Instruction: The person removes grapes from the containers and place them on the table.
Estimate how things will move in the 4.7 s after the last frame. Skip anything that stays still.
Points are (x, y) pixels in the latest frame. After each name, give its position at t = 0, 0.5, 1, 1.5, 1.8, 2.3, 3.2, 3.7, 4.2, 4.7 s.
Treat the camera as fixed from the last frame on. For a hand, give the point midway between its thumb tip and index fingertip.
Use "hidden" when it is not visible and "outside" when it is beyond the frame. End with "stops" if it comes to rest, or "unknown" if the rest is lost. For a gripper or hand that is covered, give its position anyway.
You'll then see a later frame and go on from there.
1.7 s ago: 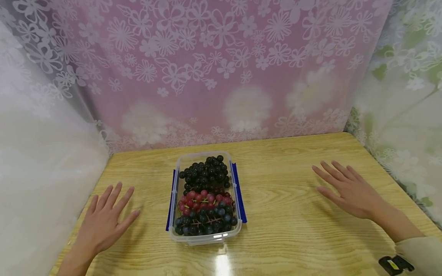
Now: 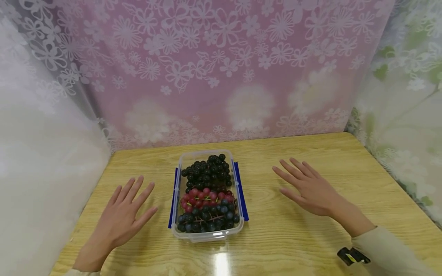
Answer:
left hand: (161, 195) (168, 194) (177, 190) (184, 189) unknown

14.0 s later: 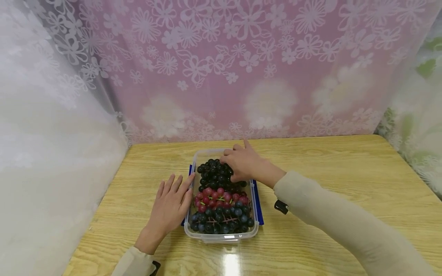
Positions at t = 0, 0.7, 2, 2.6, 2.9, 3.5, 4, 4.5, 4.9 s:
bunch of black grapes: (222, 174) (222, 174) (220, 172) (222, 164) (227, 156) (258, 149) (278, 154) (286, 172) (285, 178)
right hand: (230, 171) (228, 171) (230, 166) (235, 157) (242, 148) (269, 141) (287, 145) (291, 160) (292, 168)

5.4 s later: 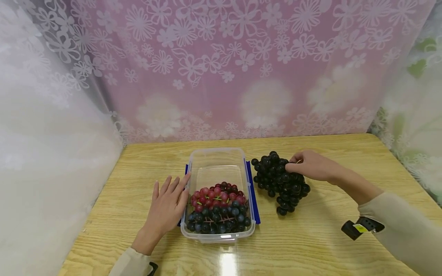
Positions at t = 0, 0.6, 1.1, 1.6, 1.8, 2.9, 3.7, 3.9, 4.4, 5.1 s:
bunch of black grapes: (281, 179) (280, 178) (283, 175) (284, 175) (284, 174) (289, 173) (285, 176) (280, 178) (277, 181) (283, 181)
right hand: (291, 169) (292, 165) (296, 164) (299, 162) (298, 162) (306, 168) (297, 170) (292, 170) (287, 173) (294, 176)

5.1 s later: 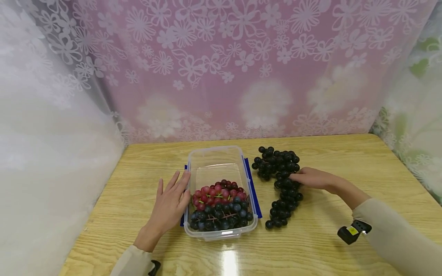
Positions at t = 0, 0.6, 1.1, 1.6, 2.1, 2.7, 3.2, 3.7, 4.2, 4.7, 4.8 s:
right hand: (294, 177) (301, 186) (307, 184) (290, 156) (251, 156) (219, 184) (213, 192) (212, 192) (214, 196) stops

